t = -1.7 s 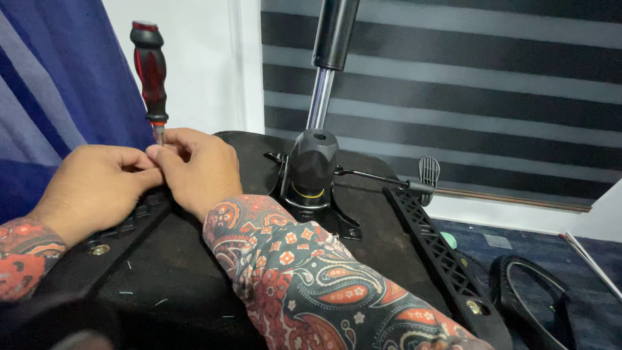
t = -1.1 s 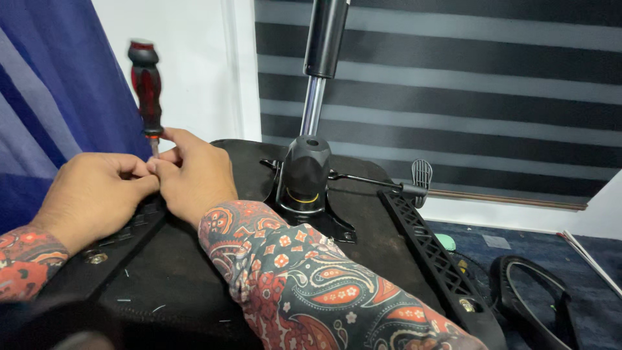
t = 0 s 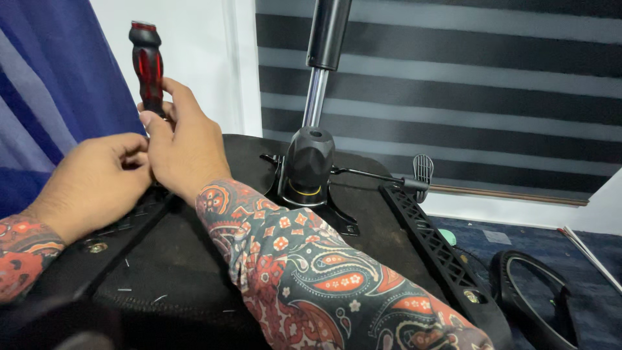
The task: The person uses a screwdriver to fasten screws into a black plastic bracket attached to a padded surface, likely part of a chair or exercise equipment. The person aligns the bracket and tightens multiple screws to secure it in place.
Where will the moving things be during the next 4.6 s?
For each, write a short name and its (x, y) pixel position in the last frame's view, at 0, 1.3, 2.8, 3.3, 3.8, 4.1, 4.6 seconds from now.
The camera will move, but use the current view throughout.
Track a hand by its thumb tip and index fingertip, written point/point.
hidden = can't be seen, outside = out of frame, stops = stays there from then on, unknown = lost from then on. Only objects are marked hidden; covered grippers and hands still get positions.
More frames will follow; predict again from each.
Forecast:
red and black screwdriver: (153, 102) (162, 114) (200, 136) (240, 191) (222, 104) (205, 112) (253, 119)
left hand: (156, 161)/(158, 159) (145, 160)/(141, 159) (174, 181)/(158, 161) (173, 184)/(158, 171) (162, 183)/(150, 181) (182, 198)/(132, 176) (160, 197)/(128, 202)
right hand: (143, 115)/(158, 78) (131, 116)/(151, 102) (206, 175)/(218, 180) (243, 210)/(254, 214) (194, 76)/(201, 113) (171, 94)/(197, 117) (236, 98)/(247, 119)

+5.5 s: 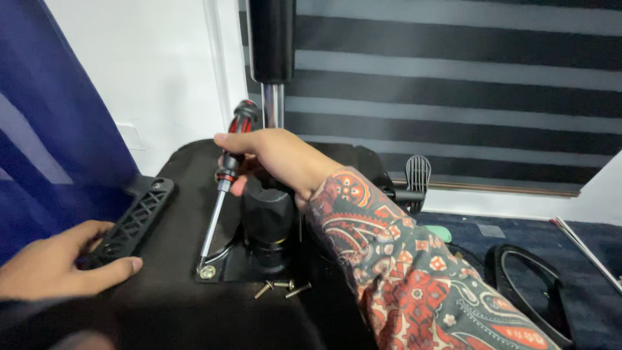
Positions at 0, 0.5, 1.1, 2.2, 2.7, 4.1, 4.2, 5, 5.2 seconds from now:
red and black screwdriver: (229, 170) (219, 168) (189, 154) (184, 155) (183, 159) (178, 159) (180, 159) (167, 161) (169, 159)
silver screw: (158, 185) (158, 185) (158, 185) (158, 185) (158, 185) (175, 247) stops
left hand: (139, 266)/(113, 237) (148, 280)/(129, 239) (151, 314)/(126, 270) (139, 225)/(148, 191) (135, 214)/(150, 191) (155, 199)/(160, 190) (154, 199)/(162, 190) (175, 205)/(154, 206) (179, 197)/(184, 190)
right hand: (218, 139)/(226, 165) (205, 152)/(221, 171) (175, 141)/(188, 140) (167, 149)/(182, 143) (162, 151)/(179, 143) (155, 152)/(183, 149) (158, 153)/(180, 143) (142, 164)/(169, 149) (147, 167)/(168, 150)

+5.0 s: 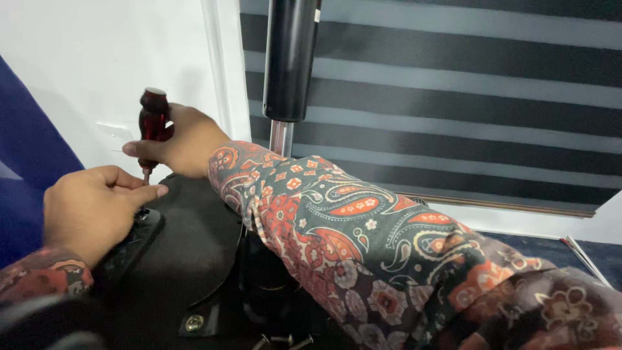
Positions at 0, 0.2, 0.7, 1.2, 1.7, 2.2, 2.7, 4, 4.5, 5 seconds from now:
red and black screwdriver: (149, 151) (150, 148) (146, 151) (142, 151) (135, 152) (140, 149) (147, 148) (126, 145) stops
left hand: (157, 192)/(139, 193) (159, 183)/(165, 178) (154, 184)/(140, 181) (149, 180)/(138, 179) (146, 182)/(129, 184) (147, 179)/(133, 175) (150, 175)/(138, 171) (140, 174)/(131, 171) stops
right hand: (123, 151)/(150, 140) (129, 154)/(150, 142) (126, 150)/(142, 140) (123, 158)/(139, 148) (118, 166)/(135, 148) (122, 164)/(136, 145) (131, 163)/(143, 141) (111, 153)/(111, 117) (118, 150)/(120, 111) (111, 143)/(113, 108)

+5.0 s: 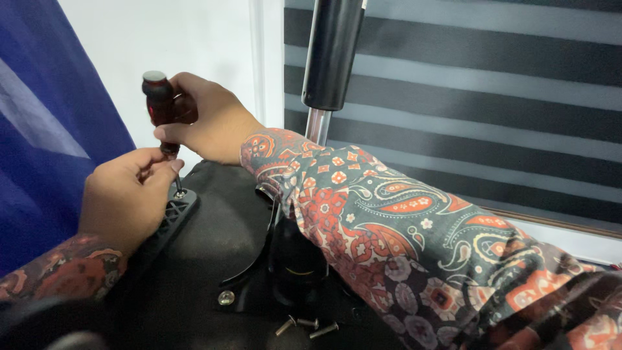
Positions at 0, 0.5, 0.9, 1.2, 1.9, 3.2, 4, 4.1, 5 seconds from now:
left hand: (177, 162)/(172, 160) (177, 160)/(166, 149) (174, 153)/(158, 151) (172, 151)/(154, 146) (169, 155)/(154, 143) (180, 195)/(177, 179) (178, 180)/(174, 172) (178, 181)/(171, 176) (177, 188)/(170, 187)
right hand: (156, 135)/(158, 102) (156, 137)/(165, 93) (149, 142)/(162, 102) (149, 143)/(167, 110) (139, 131)/(145, 86) (166, 128)/(176, 85) (164, 123)/(179, 84) (157, 129)/(176, 90) (141, 148)/(153, 116)

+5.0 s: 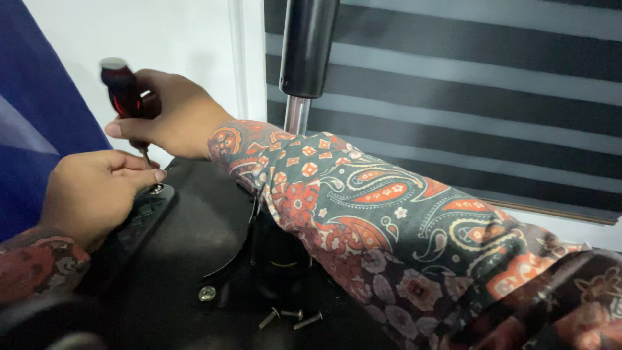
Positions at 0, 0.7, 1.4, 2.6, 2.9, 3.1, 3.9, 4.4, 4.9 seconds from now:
red and black screwdriver: (134, 124) (153, 110) (157, 113) (155, 114) (146, 115) (139, 119) (121, 119) (137, 120) (142, 124)
left hand: (157, 176)/(150, 175) (150, 180)/(149, 180) (148, 185)/(152, 179) (154, 173)/(150, 163) (145, 157)/(149, 152) (144, 161)/(144, 156) (152, 146)/(144, 142) (150, 154)/(143, 151) (156, 153)/(145, 141)
right hand: (115, 131)/(129, 99) (130, 107)/(149, 86) (136, 113)/(159, 91) (134, 114)/(152, 88) (144, 116)/(141, 79) (131, 121)/(128, 85) (111, 130)/(116, 107) (114, 130)/(131, 110) (124, 140)/(131, 120)

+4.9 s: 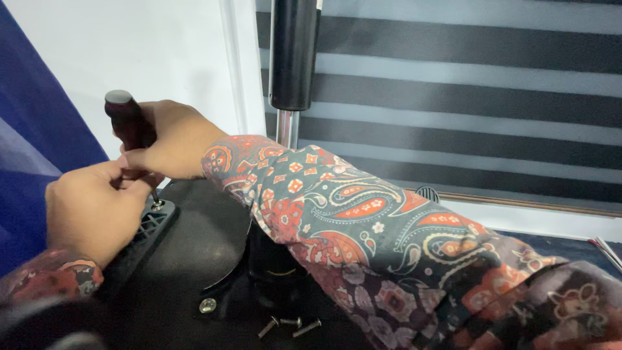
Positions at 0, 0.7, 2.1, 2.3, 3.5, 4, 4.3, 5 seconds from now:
red and black screwdriver: (138, 148) (139, 147) (152, 125) (154, 123) (166, 123) (162, 127) (163, 132) (161, 136)
left hand: (153, 175)/(142, 163) (157, 176)/(153, 166) (162, 205)/(157, 201) (165, 204)/(149, 205) (162, 205)/(149, 205) (162, 205)/(158, 202) (162, 204)/(157, 200) (156, 205)/(159, 202)
right hand: (121, 164)/(127, 145) (126, 163)/(130, 145) (129, 118)/(154, 100) (133, 115)/(156, 97) (140, 113)/(166, 97) (136, 117)/(160, 103) (136, 122)/(159, 114) (133, 128)/(158, 117)

